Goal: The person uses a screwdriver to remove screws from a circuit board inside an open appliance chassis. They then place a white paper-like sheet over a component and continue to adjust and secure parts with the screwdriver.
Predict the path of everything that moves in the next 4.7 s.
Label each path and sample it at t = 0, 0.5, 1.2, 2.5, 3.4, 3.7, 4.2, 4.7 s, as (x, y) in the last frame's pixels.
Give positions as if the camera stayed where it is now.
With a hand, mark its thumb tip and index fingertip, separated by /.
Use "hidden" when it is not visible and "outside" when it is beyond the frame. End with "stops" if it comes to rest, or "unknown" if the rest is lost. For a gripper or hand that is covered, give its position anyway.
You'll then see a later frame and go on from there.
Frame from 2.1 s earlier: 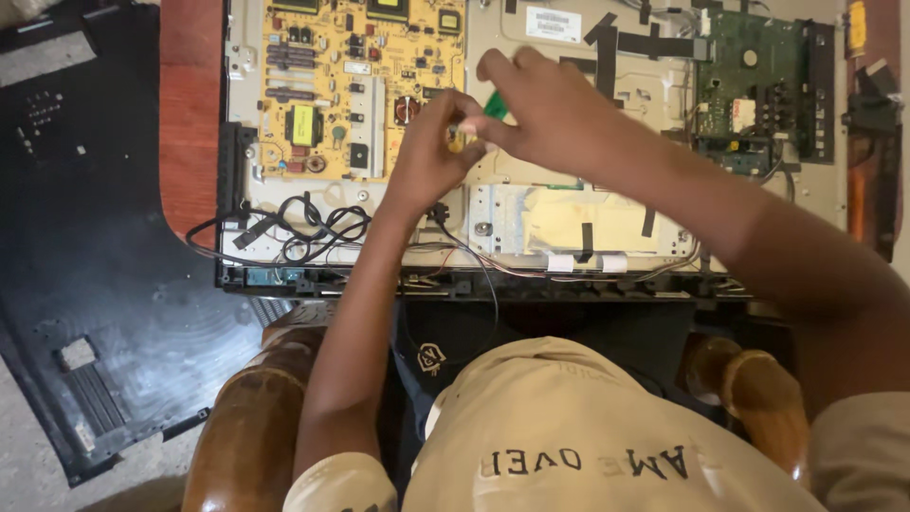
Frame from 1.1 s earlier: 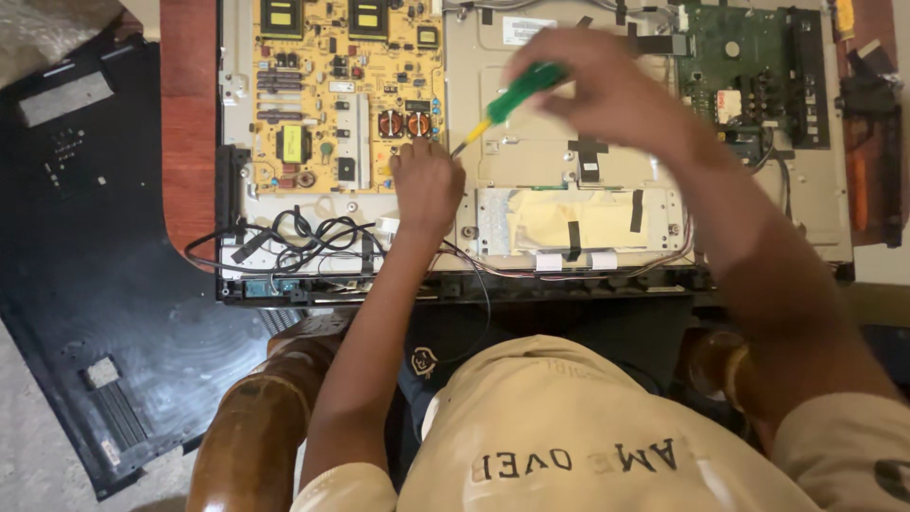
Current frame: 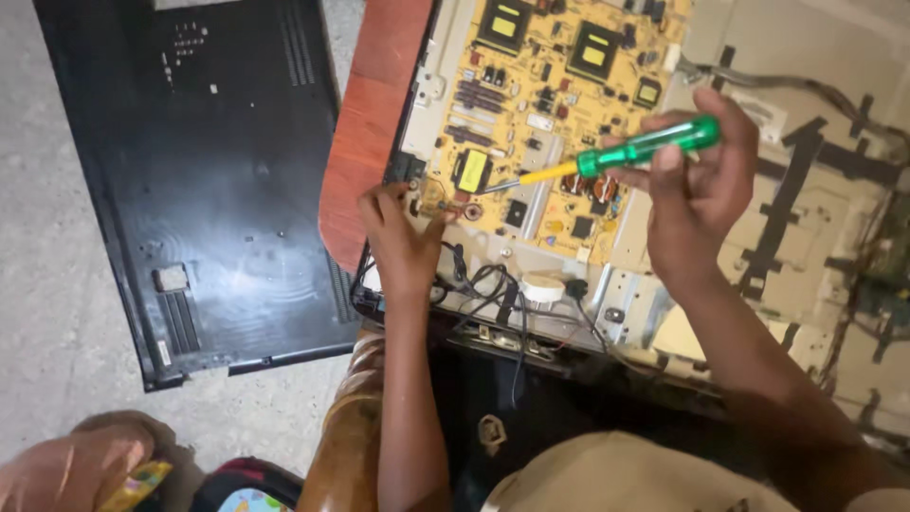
green and yellow screwdriver: (600, 159) (527, 186) (492, 181) (458, 174) (479, 185) (460, 170) hidden hidden
left hand: (442, 216)/(404, 188) (437, 217)/(431, 194) (428, 212)/(440, 187) (498, 166)/(475, 122) (473, 200)/(481, 169) (479, 160)/(459, 141) (473, 153)/(462, 151) (474, 158)/(461, 125)
right hand: (665, 141)/(693, 100) (543, 179)/(593, 139) (505, 169)/(526, 115) (442, 164)/(458, 134) (498, 204)/(464, 203) (445, 136)/(477, 113) (467, 165)/(488, 138) (443, 169)/(465, 128)

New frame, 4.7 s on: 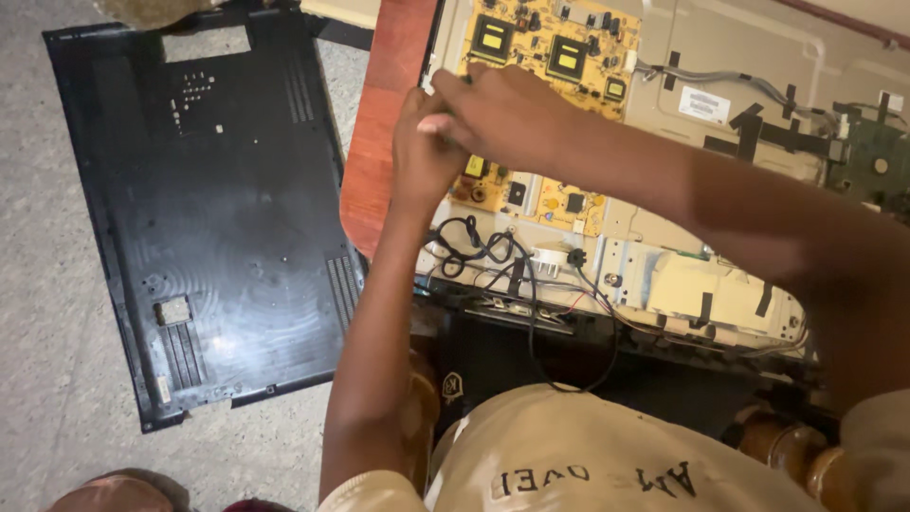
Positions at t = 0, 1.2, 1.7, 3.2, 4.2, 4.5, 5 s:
green and yellow screwdriver: hidden (546, 123) (764, 311) (691, 128) (640, 106) (640, 100) (643, 95)
left hand: (468, 133)/(455, 104) (447, 190)/(446, 187) (592, 230)/(607, 219) (573, 139)/(599, 118) (640, 121)/(644, 101) (657, 101)/(650, 82) (650, 112)/(650, 83)
right hand: (445, 131)/(461, 99) (577, 103)/(577, 107) (821, 332)/(819, 329) (712, 137)/(720, 132) (649, 83)/(676, 71) (664, 107)/(649, 89) (656, 67)/(672, 72)

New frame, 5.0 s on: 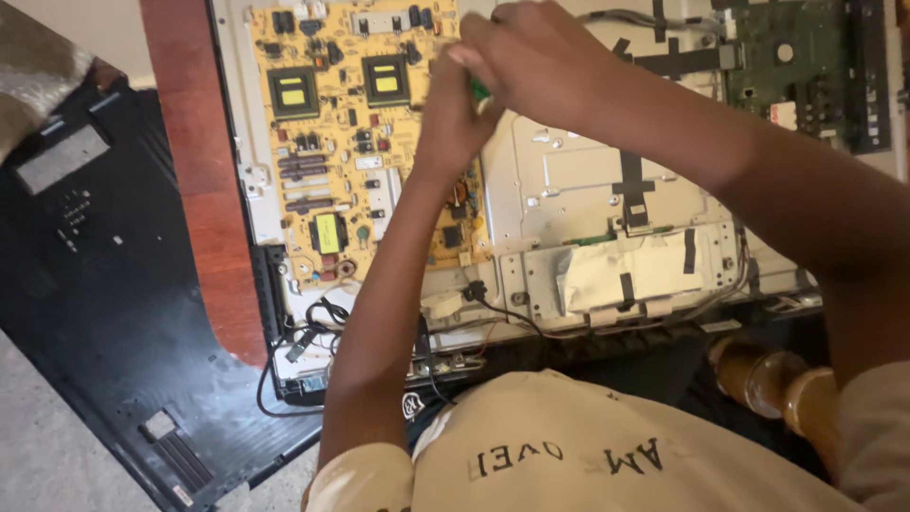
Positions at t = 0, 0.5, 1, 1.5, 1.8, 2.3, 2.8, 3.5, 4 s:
green and yellow screwdriver: (478, 90) (499, 94) (494, 97) (506, 69) (480, 87) (497, 86) (519, 92) (583, 92) (316, 87)
left hand: (500, 96)/(486, 67) (520, 89)/(495, 74) (515, 99)/(500, 57) (508, 100)/(489, 73) (490, 104)/(495, 67) (460, 128)/(464, 119) (461, 121)/(446, 112) (360, 166)/(368, 150) (293, 168)/(275, 127)
right hand: (467, 66)/(492, 59) (504, 77)/(518, 46) (488, 63)/(524, 11) (480, 93)/(483, 39) (474, 83)/(469, 37) (504, 77)/(498, 42) (533, 85)/(535, 57) (617, 82)/(660, 46) (333, 69)/(339, 12)

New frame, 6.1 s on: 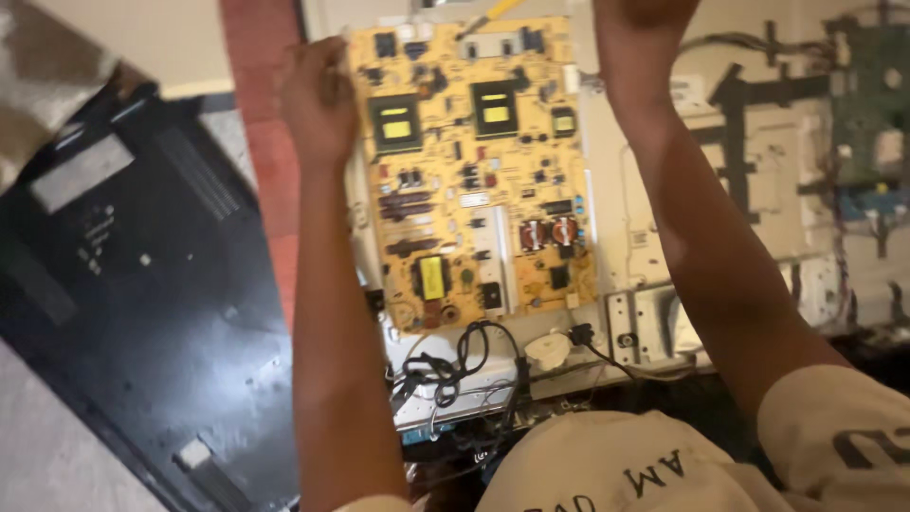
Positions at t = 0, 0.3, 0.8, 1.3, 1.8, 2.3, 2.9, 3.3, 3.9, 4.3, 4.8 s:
green and yellow screwdriver: hidden (649, 6) (760, 176) (777, 222) (632, 301) (613, 338) (605, 330) (595, 332) (594, 352) (707, 273) (726, 248)
left hand: (342, 77)/(341, 44) (327, 84)/(333, 50) (343, 122)/(326, 75) (352, 256)/(344, 228) (341, 206)/(347, 210) (341, 196)/(345, 201) (367, 210)/(352, 210) (355, 183)/(334, 195) (338, 198)/(319, 196) (339, 200)/(336, 212) (495, 362)/(475, 334)

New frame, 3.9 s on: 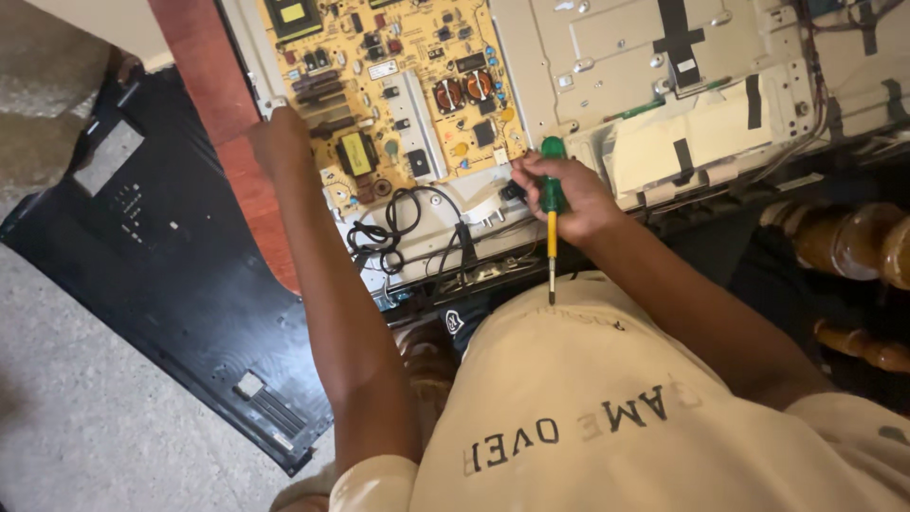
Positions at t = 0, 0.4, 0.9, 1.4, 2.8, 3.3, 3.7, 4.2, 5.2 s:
green and yellow screwdriver: (552, 213) (661, 108) (686, 80) (684, 77) (667, 78) (664, 79) (665, 80) (664, 78) (679, 84)
white power plug with black cord: (482, 209) (482, 209) (483, 213) (496, 215) (520, 244) (496, 232) (492, 232) (496, 232) (489, 222)
left hand: (286, 110)/(276, 117) (289, 113)/(294, 129) (447, 232)/(420, 205) (444, 203)/(430, 194) (524, 219)/(472, 185) (498, 195)/(486, 180) (483, 195)/(482, 178) (481, 192)/(484, 178) (519, 190)/(504, 157)
right hand: (531, 161)/(528, 161) (652, 59)/(647, 56) (713, 53)/(711, 58) (721, 53)/(729, 53) (698, 51)/(716, 44) (694, 54)/(713, 46) (696, 54)/(715, 46) (694, 53)/(711, 45) (709, 60)/(724, 48)

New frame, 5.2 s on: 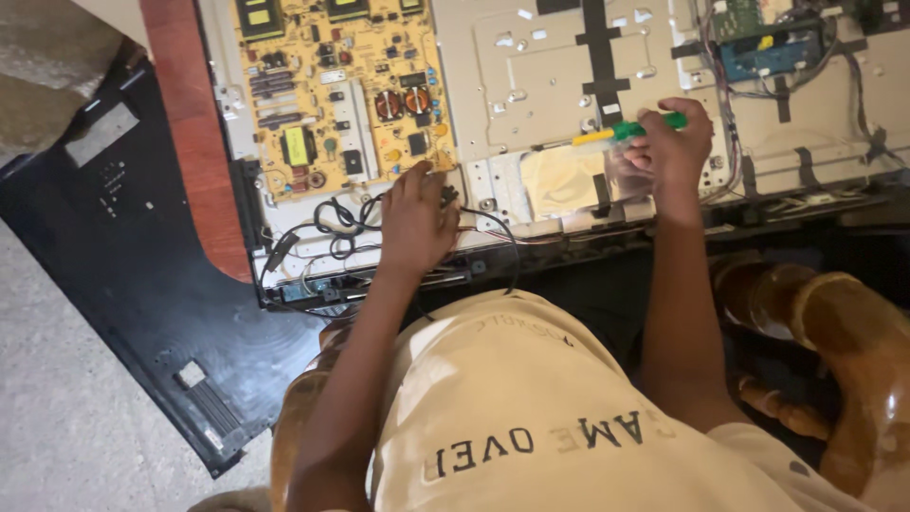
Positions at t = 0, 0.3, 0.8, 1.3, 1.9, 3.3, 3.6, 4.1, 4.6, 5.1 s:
green and yellow screwdriver: (619, 132) (620, 132) (625, 136) (624, 140) (620, 141) (627, 103) (523, 1) (607, 29) (635, 45) (636, 51)
white power plug with black cord: (405, 228) (389, 219) (420, 235) stops
left hand: (453, 207)/(442, 175) (436, 194)/(432, 185) outside outside outside (410, 8)/outside (479, 61)/(485, 42) (412, 138)/(411, 130) (404, 163)/(395, 139) (406, 157)/(394, 133)
right hand: (643, 113)/(659, 105) (651, 118)/(667, 104) (656, 129)/(669, 117) (658, 130)/(673, 121) (654, 138)/(667, 124) (655, 89)/(666, 70) outside (599, 59)/(610, 41) (641, 82)/(661, 43) outside

